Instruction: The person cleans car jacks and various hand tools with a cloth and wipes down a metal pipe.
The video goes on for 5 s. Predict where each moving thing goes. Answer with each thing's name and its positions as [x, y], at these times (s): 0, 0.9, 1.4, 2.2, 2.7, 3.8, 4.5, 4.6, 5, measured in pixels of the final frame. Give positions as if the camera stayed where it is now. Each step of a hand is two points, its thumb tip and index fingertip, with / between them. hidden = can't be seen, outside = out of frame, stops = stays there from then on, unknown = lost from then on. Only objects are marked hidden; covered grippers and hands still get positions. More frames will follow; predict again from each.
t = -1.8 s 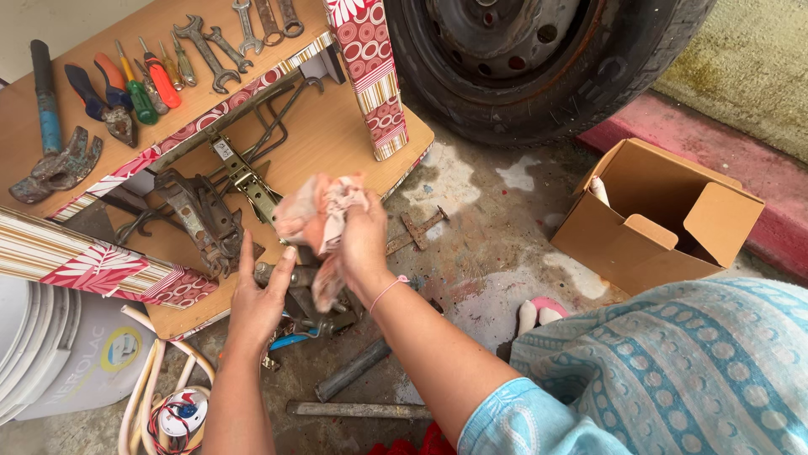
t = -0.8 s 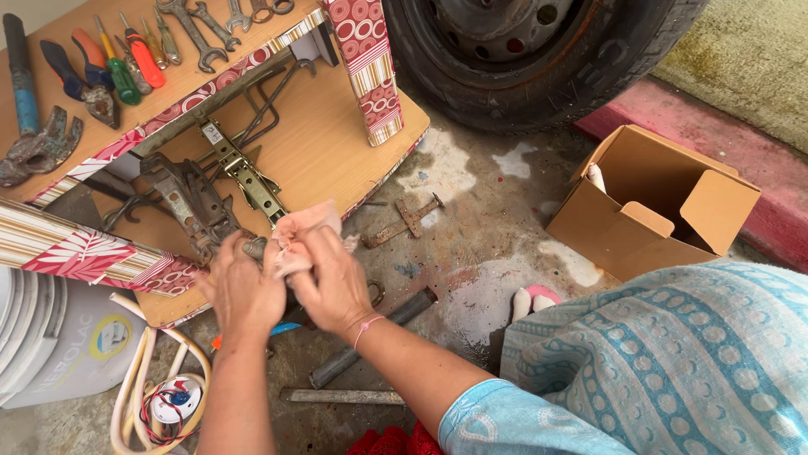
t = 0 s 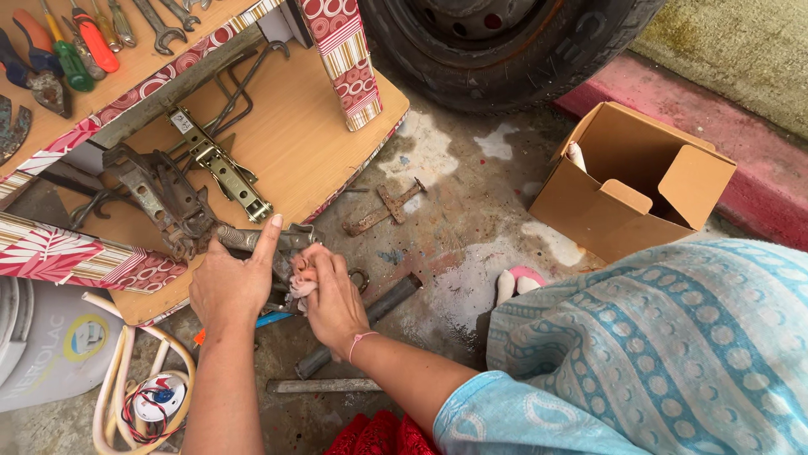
pink cleaning cloth: [304, 272] [286, 237] [287, 257] [274, 253] [288, 224] [275, 247] [290, 204] [277, 204] [263, 211]
silver scissor jack: [280, 250] [261, 255] [252, 263] [255, 259] [263, 258] [255, 247] [242, 237] [240, 240] [232, 243]
left hand: [281, 219]/[227, 238] [255, 220]/[220, 253] [232, 227]/[210, 258] [248, 225]/[210, 259] [259, 227]/[219, 261] [249, 218]/[223, 250] [267, 221]/[232, 247] [270, 222]/[234, 247] [262, 228]/[225, 251]
right hand: [315, 290]/[306, 263] [289, 267]/[283, 242] [295, 276]/[275, 250] [288, 266]/[280, 253] [300, 230]/[306, 210] [290, 259]/[285, 239] [304, 238]/[299, 199] [293, 243]/[281, 217] [268, 235]/[262, 221]

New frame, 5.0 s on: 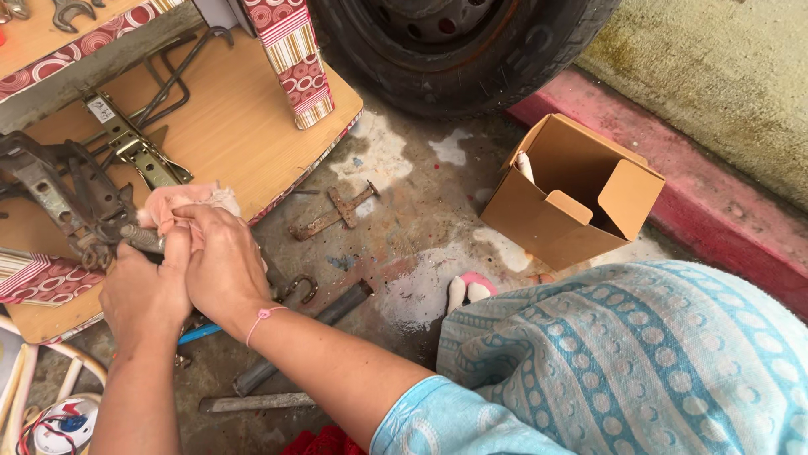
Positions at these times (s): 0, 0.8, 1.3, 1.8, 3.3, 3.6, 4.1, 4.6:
pink cleaning cloth: [184, 206] [208, 211] [242, 303] [282, 307] [196, 239] [207, 268] [235, 247] [243, 239]
silver scissor jack: [151, 241] [190, 251] [198, 257] [203, 243] [169, 228] [174, 257] [210, 243] [212, 279]
left hand: [186, 225]/[144, 251] [176, 214]/[163, 223] [191, 232]/[181, 230] [186, 230]/[115, 239] [151, 272]/[200, 237] [143, 274]/[182, 242] [179, 224]/[208, 237] [210, 222]/[198, 232]
right hand: [190, 233]/[183, 217] [225, 201]/[230, 188] [235, 272]/[227, 267] [294, 279]/[284, 284] [187, 253]/[209, 220] [192, 277]/[206, 251] [226, 268]/[228, 258] [228, 246]/[231, 230]

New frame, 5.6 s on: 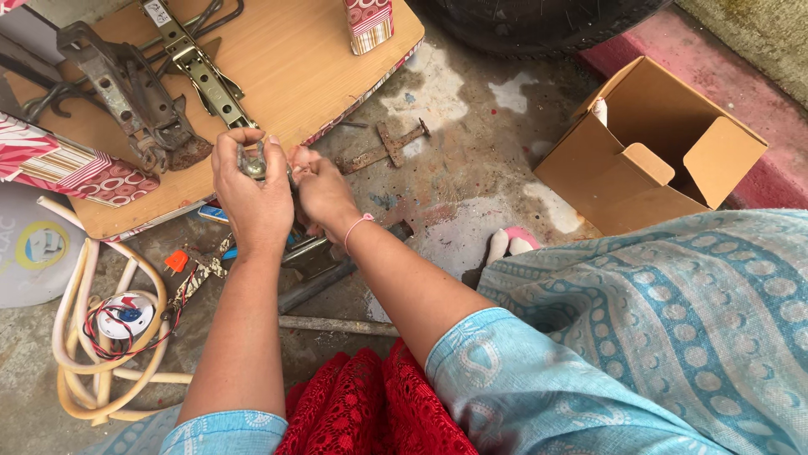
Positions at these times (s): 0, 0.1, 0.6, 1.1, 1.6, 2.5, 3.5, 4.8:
pink cleaning cloth: [300, 162] [296, 149] [311, 162] [309, 156] [282, 161] [246, 161] [274, 163] [287, 229]
silver scissor jack: [298, 221] [296, 223] [284, 216] [281, 210] [266, 218] [238, 229] [254, 229] [263, 224]
left hand: [273, 141]/[259, 142] [266, 141]/[258, 143] [259, 149]/[252, 124] [267, 158]/[245, 126] [259, 169]/[237, 129] [240, 197]/[224, 141] [259, 215]/[229, 152] [279, 188]/[245, 171]
right hand: [302, 175]/[303, 173] [289, 146]/[287, 158] [294, 187]/[291, 177] [314, 165]/[311, 149] [290, 186]/[275, 159] [235, 172]/[235, 153] [288, 157]/[279, 139] [297, 225]/[285, 216]

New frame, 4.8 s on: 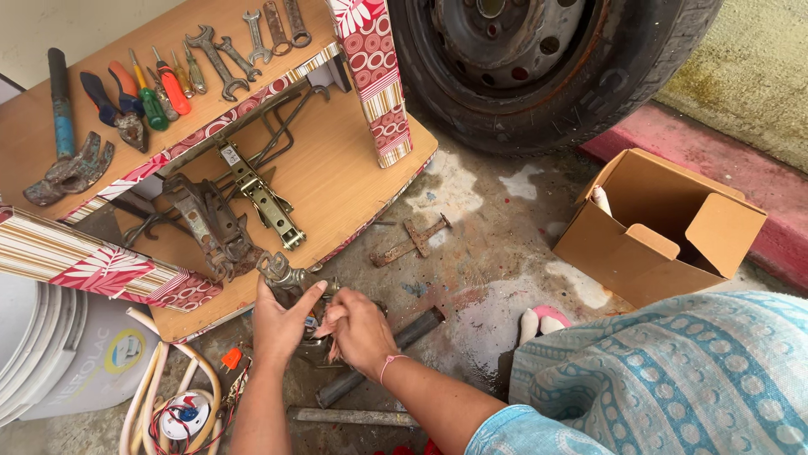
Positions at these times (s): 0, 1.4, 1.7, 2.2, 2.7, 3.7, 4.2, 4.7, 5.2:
pink cleaning cloth: [331, 318] [351, 289] [378, 321] [378, 335] [428, 294] [431, 261] [414, 240] [387, 220] [378, 226]
silver scissor jack: [311, 316] [323, 313] [319, 317] [311, 312] [303, 293] [348, 201] [335, 189] [310, 169] [306, 172]
left hand: [324, 284]/[295, 271] [317, 286]/[303, 294] [291, 293]/[282, 303] [253, 269]/[263, 282] [226, 255]/[256, 257] [313, 189]/[326, 191] [303, 181]/[314, 188] [317, 176]/[321, 171] [310, 182]/[313, 173]
right hand: [340, 315]/[329, 308] [368, 279]/[362, 281] [384, 302]/[387, 302] [365, 319]/[365, 292] [351, 297]/[369, 291] [364, 223]/[373, 229] [350, 210]/[353, 212] [327, 198]/[326, 191] [324, 207]/[324, 203]

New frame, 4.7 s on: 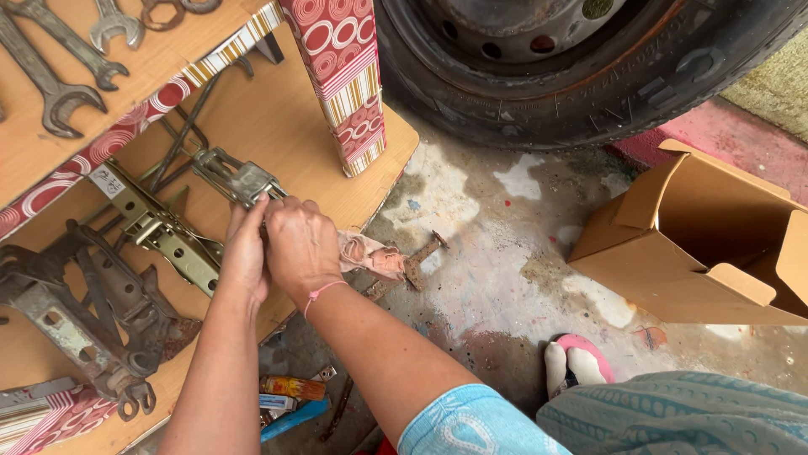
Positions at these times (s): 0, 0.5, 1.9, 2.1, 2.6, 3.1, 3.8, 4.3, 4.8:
pink cleaning cloth: [371, 255] [359, 262] [379, 283] [372, 274] [366, 256] [364, 265] [379, 269] [387, 248] [388, 250]
silver scissor jack: [250, 190] [245, 192] [241, 191] [234, 184] [232, 171] [231, 179] [254, 185] [271, 166] [266, 165]
gold scissor jack with white label: [162, 233] [162, 233] [162, 233] [162, 233] [162, 233] [162, 233] [206, 233] [223, 221] [216, 227]
left hand: [262, 199]/[268, 187] [252, 203]/[255, 188] [279, 240]/[246, 209] [269, 231]/[236, 199] [263, 217]/[227, 188] [244, 234]/[205, 205] [272, 267]/[199, 261] [284, 262]/[215, 255] [282, 249]/[211, 253]
right hand: [281, 231]/[279, 220] [277, 243]/[277, 237] [307, 262]/[305, 213] [298, 253]/[295, 205] [288, 236]/[285, 192] [290, 251]/[292, 210] [296, 252]/[314, 211] [307, 227]/[323, 189] [299, 230]/[320, 180]

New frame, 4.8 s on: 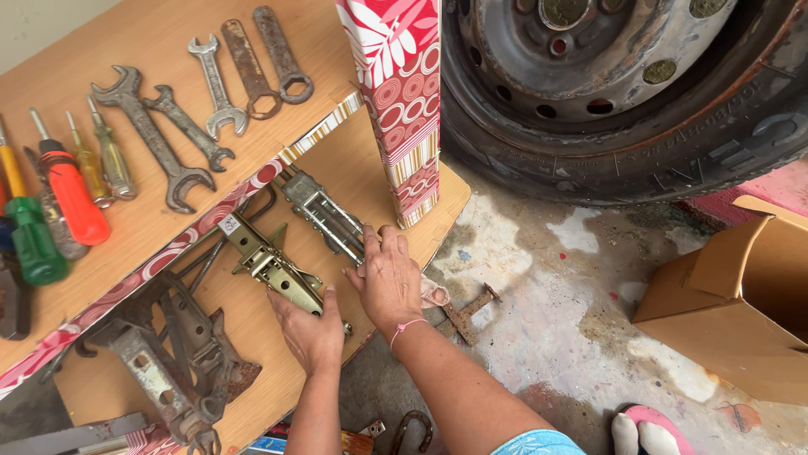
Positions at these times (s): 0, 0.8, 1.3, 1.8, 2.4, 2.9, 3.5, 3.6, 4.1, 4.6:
pink cleaning cloth: [432, 294] [308, 315] [301, 332] [318, 349] [382, 345] [376, 334] [378, 363] [393, 377] [449, 368] [453, 344]
rusty dark car jack: [177, 360] [142, 326] [159, 312] [184, 307] [200, 310] [203, 314] [186, 318] [203, 343] stops
left hand: [328, 289]/[263, 291] [200, 323]/[161, 296] [203, 325]/[132, 343] [227, 334]/[159, 328] [235, 343]/[159, 333] [235, 346]/[158, 335] [257, 344]/[195, 302] [269, 345]/[226, 302] [356, 336]/[350, 302] [364, 336]/[368, 316]
right hand: [348, 273]/[369, 226] [206, 333]/[199, 295] [208, 353]/[169, 316] [226, 353]/[200, 316] [338, 353]/[315, 281] [316, 321]/[312, 271] [295, 341]/[291, 320] [316, 340]/[317, 338] [370, 339]/[372, 322] [373, 337]/[385, 318]

